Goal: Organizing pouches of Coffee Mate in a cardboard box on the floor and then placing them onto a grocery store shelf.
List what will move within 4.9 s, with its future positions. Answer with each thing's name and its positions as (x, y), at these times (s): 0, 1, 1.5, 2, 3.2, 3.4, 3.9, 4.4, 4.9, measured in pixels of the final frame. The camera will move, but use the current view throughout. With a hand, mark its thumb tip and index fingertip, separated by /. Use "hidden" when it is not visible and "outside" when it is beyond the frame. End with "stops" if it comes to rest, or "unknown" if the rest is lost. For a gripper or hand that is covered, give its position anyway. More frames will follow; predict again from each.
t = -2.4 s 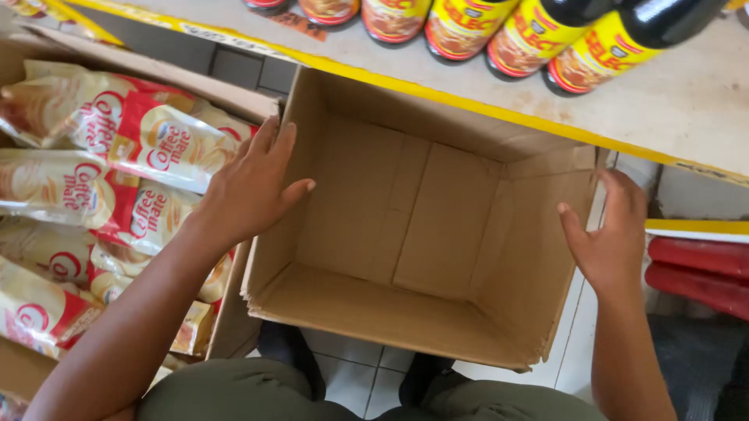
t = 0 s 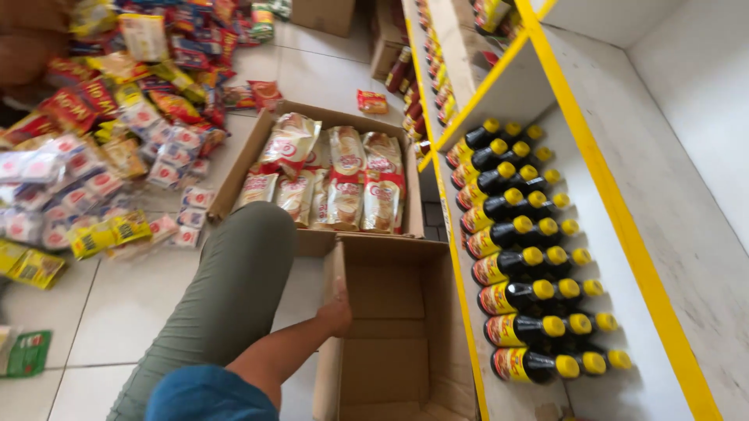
empty cardboard box: (392, 333) (404, 340) (416, 354) (430, 370) (326, 251) (270, 262) (64, 336) outside outside
left hand: (346, 318)/(336, 279) (343, 358)/(350, 345) unknown
right hand: (443, 400)/(453, 391) outside unknown

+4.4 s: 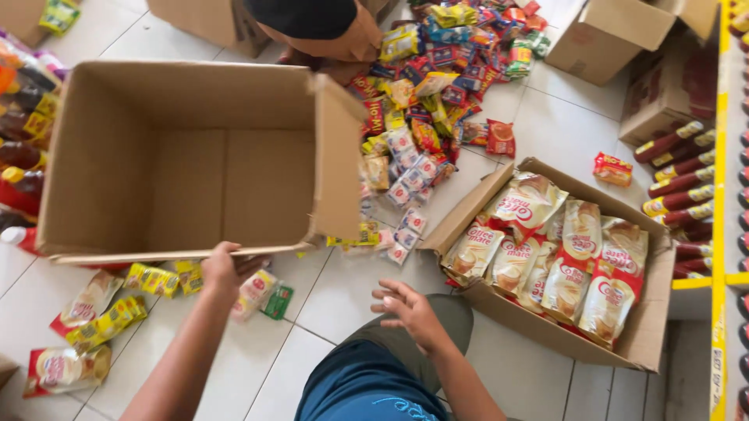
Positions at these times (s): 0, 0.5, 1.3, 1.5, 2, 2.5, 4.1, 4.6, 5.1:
empty cardboard box: (193, 161) (233, 152) (323, 101) (340, 111) stops
cardboard box of Coffee Mate pouches: (556, 263) (556, 263) (556, 263) (556, 263) (556, 263) (636, 250) (600, 316) (539, 305) (544, 346)
left hand: (235, 244)/(248, 246) (259, 193)/(267, 197) (428, 149)/(418, 149) (449, 160)/(439, 159) (513, 223)/(514, 209) (532, 210)/(522, 191) (505, 350)/(502, 345) (477, 346)/(496, 341) (523, 301)/(530, 278)
right hand: (388, 298)/(383, 281) (487, 334)/(478, 321) (554, 362)/(550, 347) (563, 357)/(563, 344) (599, 307)/(626, 303) (609, 313)/(617, 308) (585, 398)/(605, 390) unknown

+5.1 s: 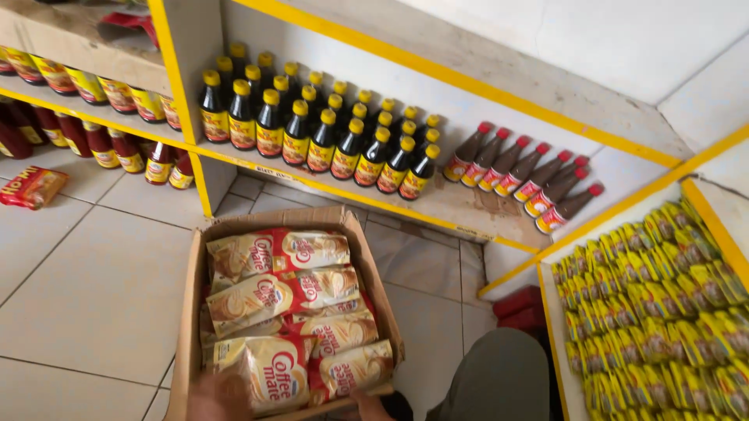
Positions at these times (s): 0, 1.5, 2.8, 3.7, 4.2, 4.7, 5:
cardboard box of Coffee Mate pouches: (290, 318) (238, 304) (281, 265) (287, 263) stops
red and cream Coffee Mate pouch: (253, 303) (253, 303) (253, 303) (253, 303) (253, 303) (253, 303) (286, 232)
left hand: (242, 381)/(209, 380) (210, 386)/(208, 399) (241, 353)/(254, 361) (244, 348)/(251, 351) (248, 341)/(230, 355) (244, 321)/(233, 328) (269, 336)/(252, 340)

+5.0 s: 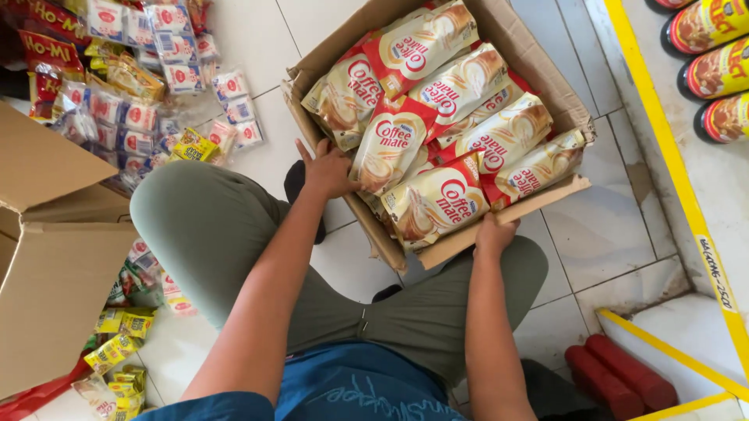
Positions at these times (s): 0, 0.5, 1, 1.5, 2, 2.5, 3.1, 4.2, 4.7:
cardboard box of Coffee Mate pouches: (435, 131) (438, 125) (437, 116) (428, 136) (416, 108) stops
red and cream Coffee Mate pouch: (391, 145) (395, 146) (398, 135) (396, 139) (390, 142) (391, 147) (407, 158) (443, 125) outside
left hand: (360, 187)/(347, 176) (368, 187)/(357, 171) (374, 186)/(356, 143) (380, 177)/(360, 163) (377, 159)/(360, 151) (379, 144)/(368, 141) (379, 166)/(381, 157) (372, 103)/(385, 107) unknown
right hand: (489, 213)/(509, 209) (491, 207)/(511, 202) (492, 202)/(510, 196) (484, 201)/(491, 206) (467, 202)/(497, 193) (392, 162)/(405, 147) (422, 156)/(422, 159) (496, 124)/(480, 108) unknown

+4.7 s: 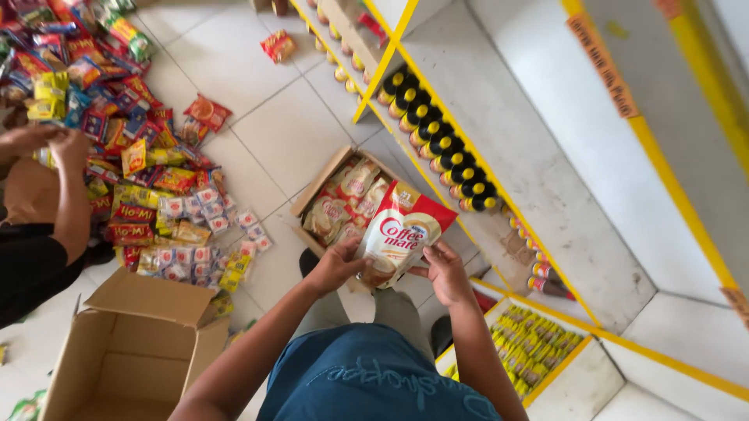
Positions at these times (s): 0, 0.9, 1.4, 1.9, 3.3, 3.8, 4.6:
red and cream Coffee Mate pouch: (400, 236) (460, 142) outside outside outside outside outside
left hand: (371, 262)/(375, 238) (416, 172)/(419, 143) outside outside outside outside outside
right hand: (428, 248)/(420, 236) (496, 153)/(472, 148) outside outside outside outside outside

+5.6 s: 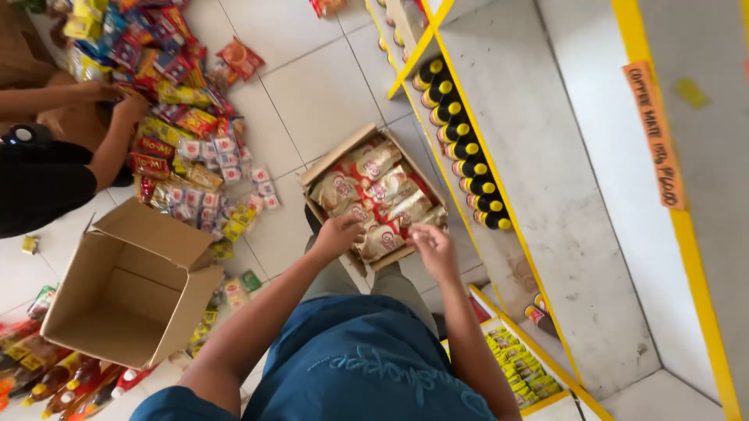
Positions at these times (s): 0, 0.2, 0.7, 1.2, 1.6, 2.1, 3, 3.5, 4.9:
red and cream Coffee Mate pouch: (377, 163) (377, 163) (377, 163) (370, 98) (369, 109) (370, 106) (355, 124) (380, 162) outside
left hand: (363, 222)/(366, 221) (352, 223)/(355, 223) (370, 211)/(374, 213) (387, 200)/(385, 204) (389, 202)/(387, 202) (377, 207)/(374, 195) (374, 206)/(374, 205) (385, 170)/(390, 167) outside
right hand: (419, 231)/(415, 222) (411, 234)/(405, 229) (403, 208)/(401, 205) (404, 163)/(402, 154) (398, 167)/(397, 168) (406, 181)/(402, 181) (410, 206)/(406, 206) (422, 177)/(415, 169) outside

